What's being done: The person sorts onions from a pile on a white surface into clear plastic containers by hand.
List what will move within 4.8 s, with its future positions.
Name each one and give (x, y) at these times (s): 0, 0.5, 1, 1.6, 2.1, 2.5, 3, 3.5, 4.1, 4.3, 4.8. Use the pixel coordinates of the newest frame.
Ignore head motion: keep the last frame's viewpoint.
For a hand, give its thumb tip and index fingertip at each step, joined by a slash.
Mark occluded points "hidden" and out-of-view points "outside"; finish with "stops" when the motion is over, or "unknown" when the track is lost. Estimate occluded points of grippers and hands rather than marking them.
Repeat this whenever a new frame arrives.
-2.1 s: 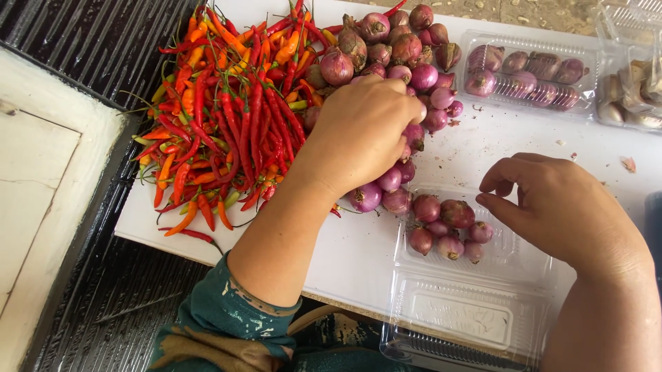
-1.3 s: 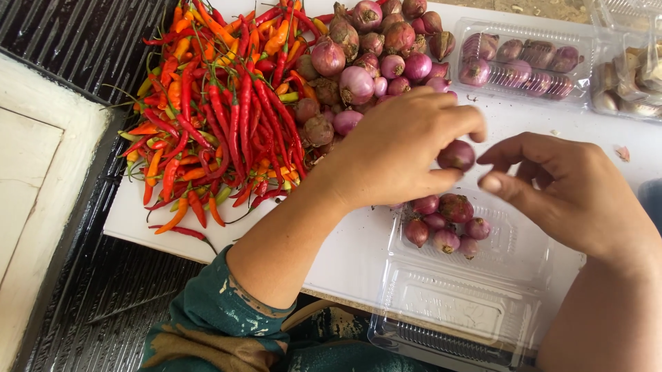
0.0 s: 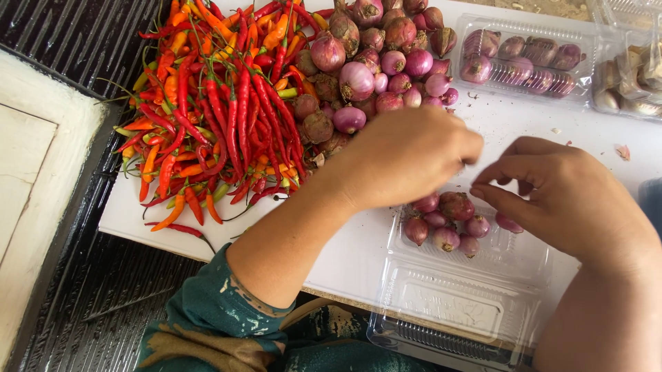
open clear plastic clamshell container: (462, 271) (462, 271) (462, 271) (462, 271) (462, 271) (462, 271) (467, 269) (471, 262) (447, 249) (447, 247) (454, 245)
purple onion: hidden hidden (449, 163) (504, 212) (501, 198) stops
small reddish-purple onion: (393, 192) (393, 192) (393, 192) (393, 192) (393, 192) (399, 197) hidden hidden (486, 227) stops
left hand: (452, 150)/(452, 175) (377, 155)/(387, 166) (450, 177)/(469, 145) (440, 200)/(439, 196) (379, 173)/(397, 174) (384, 174)/(397, 183) (402, 181)/(409, 195) (406, 181)/(415, 191) (489, 224)/(490, 208) (477, 234)/(495, 209) (482, 233)/(502, 206)
right hand: (483, 193)/(478, 191) (450, 198)/(445, 178) (465, 199)/(467, 158) (494, 219)/(496, 215) (476, 195)/(475, 191) (496, 203)/(471, 185) (519, 204)/(500, 186) (511, 188)/(490, 172) (521, 190)/(479, 160) (514, 202)/(510, 191) (520, 219)/(503, 200)

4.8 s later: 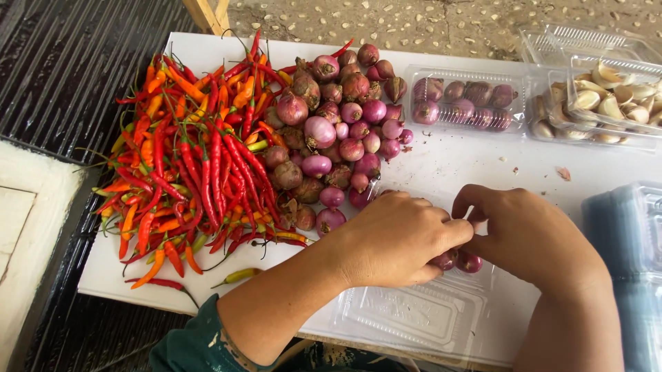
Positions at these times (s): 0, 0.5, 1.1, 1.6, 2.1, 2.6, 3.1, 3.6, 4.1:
dark red onion: (470, 260) (470, 260) (470, 260) (466, 259) (467, 255) (476, 251) stops
small reddish-purple onion: (445, 259) (465, 246) hidden hidden (450, 253) stops
left hand: (442, 262)/(456, 236) (461, 258)/(465, 232) (455, 249)/(451, 229) (433, 250)/(424, 233) (432, 252)/(430, 234) (447, 258)/(433, 240) (457, 258)/(449, 233) (458, 259)/(452, 238) (448, 247)/(448, 242)
right hand: (475, 245)/(461, 228) (484, 195)/(494, 196) (483, 194)/(489, 191) (455, 248)/(451, 242) (463, 257)/(476, 246) (472, 261)/(476, 248) (469, 257)/(480, 241) (476, 257)/(480, 251) (477, 251)/(477, 257)

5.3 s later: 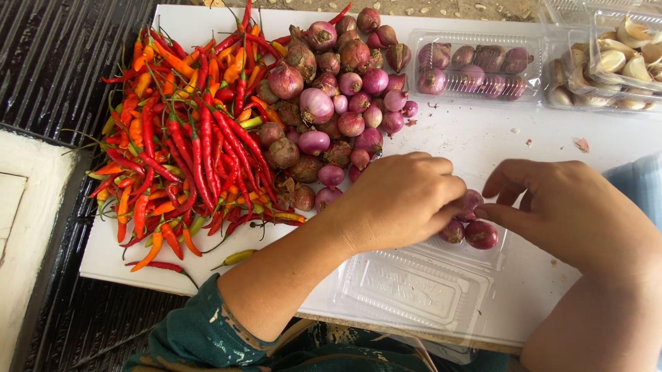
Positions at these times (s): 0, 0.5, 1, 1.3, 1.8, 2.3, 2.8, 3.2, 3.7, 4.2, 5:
purple onion: (469, 204) (466, 202) (467, 200) (468, 199) (466, 200) (468, 200) (468, 200) (472, 198) (462, 197) (461, 198) (514, 161)
left hand: (468, 208)/(445, 207) (421, 187)/(414, 186) (424, 200)/(418, 210) (427, 197)/(430, 197) (434, 216)/(429, 201) (420, 179)/(429, 175) (408, 190)/(414, 184) (412, 188)/(414, 186) (417, 190)/(419, 188) (413, 188)/(419, 186) (404, 178)/(413, 177)
right hand: (477, 207)/(492, 210) (463, 209)/(471, 199) (474, 204)/(468, 201) (482, 215)/(468, 198) (478, 209)/(468, 193) (502, 177)/(494, 160) (493, 188)/(497, 162) (456, 197)/(468, 190) (482, 203)/(479, 199) (496, 206)/(458, 195) (503, 195)/(493, 162)

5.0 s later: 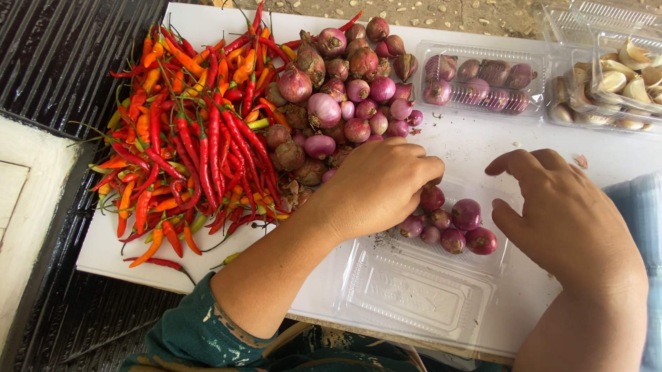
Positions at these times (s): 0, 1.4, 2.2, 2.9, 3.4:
open clear plastic clamshell container: (423, 256) (460, 233) (461, 207) (485, 205) (479, 150)
left hand: (407, 186)/(416, 186) (392, 176)/(421, 154) (422, 132)/(407, 75) (403, 116)/(414, 90) (363, 83)/(366, 58)
right hand: (503, 207)/(494, 174) (550, 184)/(537, 164) (566, 153)/(540, 125) outside/(583, 104) (616, 114)/(590, 77)

